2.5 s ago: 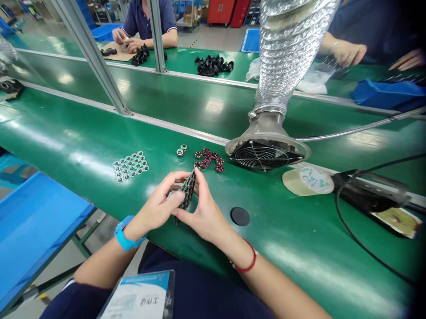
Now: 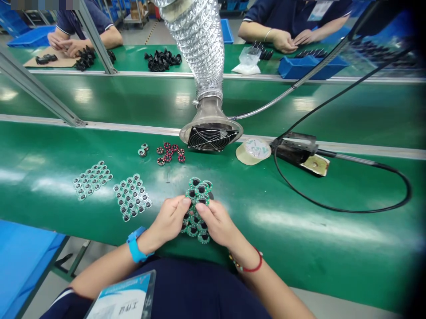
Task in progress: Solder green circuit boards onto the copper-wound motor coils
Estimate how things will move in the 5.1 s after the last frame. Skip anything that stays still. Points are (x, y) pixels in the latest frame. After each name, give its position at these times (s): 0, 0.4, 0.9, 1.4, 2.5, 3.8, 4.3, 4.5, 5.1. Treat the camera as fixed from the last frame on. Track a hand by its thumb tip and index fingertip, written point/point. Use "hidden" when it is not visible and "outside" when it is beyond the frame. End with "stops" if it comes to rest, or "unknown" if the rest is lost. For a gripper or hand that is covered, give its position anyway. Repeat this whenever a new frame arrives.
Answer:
panel of round green circuit boards: (198, 210) (198, 219) (198, 199) (200, 199) (199, 210) (202, 168) (202, 168) (205, 186) (203, 191)
left hand: (192, 196)/(186, 214) (185, 189)/(188, 219) (196, 201)/(199, 207) (197, 199)/(203, 201) (203, 210)/(203, 216) (205, 177)/(201, 171) (200, 170)/(196, 165) (206, 191)/(202, 186) (205, 194)/(198, 195)
right hand: (195, 203)/(201, 217) (207, 212)/(197, 226) (195, 193)/(203, 208) (202, 191)/(207, 209) (203, 190)/(203, 195) (204, 163)/(208, 162) (213, 162)/(214, 161) (204, 172)/(203, 177) (202, 185)/(202, 193)

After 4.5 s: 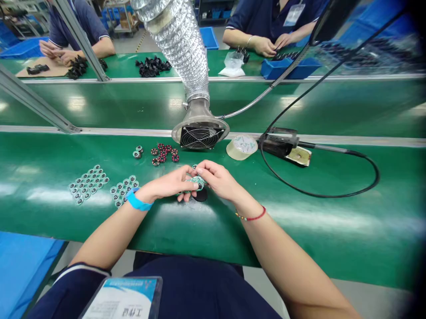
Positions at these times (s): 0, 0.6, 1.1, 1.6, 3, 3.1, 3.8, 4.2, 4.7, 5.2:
panel of round green circuit boards: (197, 182) (196, 187) (200, 196) (197, 179) (204, 170) stops
panel of round green circuit boards: (125, 191) (125, 191) (125, 191) (125, 191) (125, 191) (125, 191) (134, 194) (115, 197) (91, 202) (163, 212)
left hand: (199, 186)/(195, 182) (198, 189)/(192, 191) (200, 195)/(193, 204) (192, 185)/(187, 191) (201, 180)/(197, 173) (201, 177)/(198, 170) (138, 182)/(130, 180) (125, 206)/(116, 201) (118, 193)/(132, 200) (158, 187)/(156, 204)
right hand: (196, 168)/(196, 174) (194, 180)/(196, 188) (201, 179)/(202, 196) (203, 169)/(210, 170) (207, 176)/(216, 176) (207, 173)/(214, 171) (209, 177)/(208, 176) (132, 186)/(132, 189) (127, 201)/(143, 208) (192, 204)/(187, 212)

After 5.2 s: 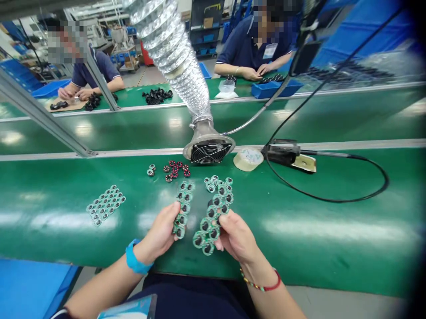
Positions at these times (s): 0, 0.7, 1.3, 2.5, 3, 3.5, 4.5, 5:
panel of round green circuit boards: (203, 217) (252, 213) (256, 257) (187, 234) (217, 230) (238, 212) (223, 192) (218, 178)
left hand: (180, 200)/(178, 218) (248, 219)/(247, 219) (243, 244)/(239, 260) (193, 232)/(191, 240) (218, 234)/(210, 233) (234, 211)/(226, 219) (221, 200)/(208, 206) (218, 189)/(201, 186)
right hand: (217, 213)/(210, 223) (249, 218)/(252, 232) (249, 257)/(242, 275) (193, 205)/(194, 210) (212, 212)/(211, 222) (236, 190)/(233, 205) (225, 185)/(236, 198) (221, 180)/(229, 176)

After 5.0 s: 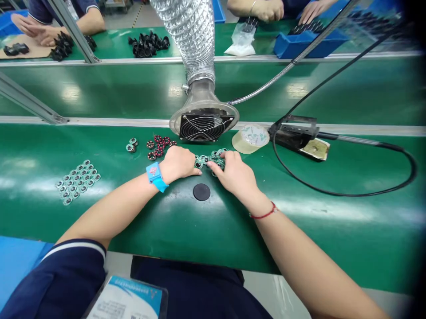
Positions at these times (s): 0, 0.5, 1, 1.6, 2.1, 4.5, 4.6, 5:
panel of round green circuit boards: (206, 161) (209, 164) (204, 192) (203, 203) (201, 214) (209, 173) stops
soldering iron: (328, 136) (328, 136) (328, 136) (328, 136) (328, 136) hidden (305, 207) (222, 206)
copper-wound motor coil: (151, 156) (151, 156) (151, 156) (151, 156) (151, 156) (150, 165) (165, 177) (204, 213)
left hand: (206, 174)/(187, 169) (196, 166)/(193, 158) (203, 195)/(194, 181) (210, 208)/(204, 202) (198, 186)/(197, 210) (158, 167)/(154, 164) (168, 177)/(165, 173) (214, 216)/(200, 211)
right hand: (211, 163)/(221, 159) (219, 172)/(219, 163) (209, 196)/(213, 198) (204, 211)/(212, 215) (202, 226)/(197, 228) unknown

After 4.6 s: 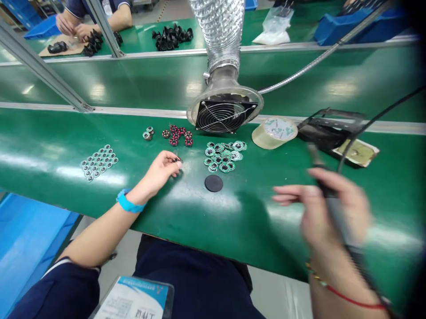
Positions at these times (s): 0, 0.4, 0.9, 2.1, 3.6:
soldering iron: (332, 199) (242, 200) (238, 203) (234, 176) (221, 167)
copper-wound motor coil: (177, 162) (214, 199) (220, 204) (217, 183) (217, 185)
single round green circuit board: hidden hidden hidden (209, 161) (218, 182)
left hand: (180, 163)/(177, 160) (224, 202)/(209, 197) (213, 199)/(205, 209) (208, 164)/(206, 159) (208, 181)/(210, 182)
right hand: (276, 189)/(274, 178) (214, 203)/(218, 187) (218, 210)/(212, 195) (222, 190)/(224, 171) (224, 192)/(225, 167)

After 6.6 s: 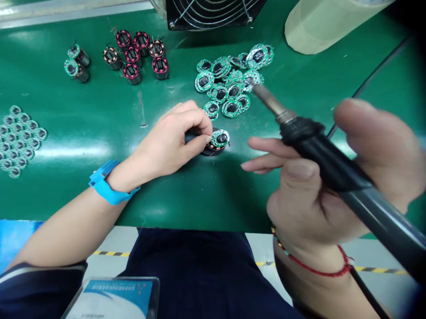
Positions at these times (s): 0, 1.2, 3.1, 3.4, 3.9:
soldering iron: (326, 158) (246, 162) (319, 149) (235, 146) (242, 139)
left hand: (203, 137)/(204, 143) (211, 143)/(209, 149) (195, 140)/(199, 146) (197, 139)/(198, 145) (199, 148)/(201, 148)
right hand: (292, 166)/(376, 109) (226, 165)/(206, 145) (276, 161)/(335, 98) (221, 154)/(208, 123) (207, 156)/(213, 118)

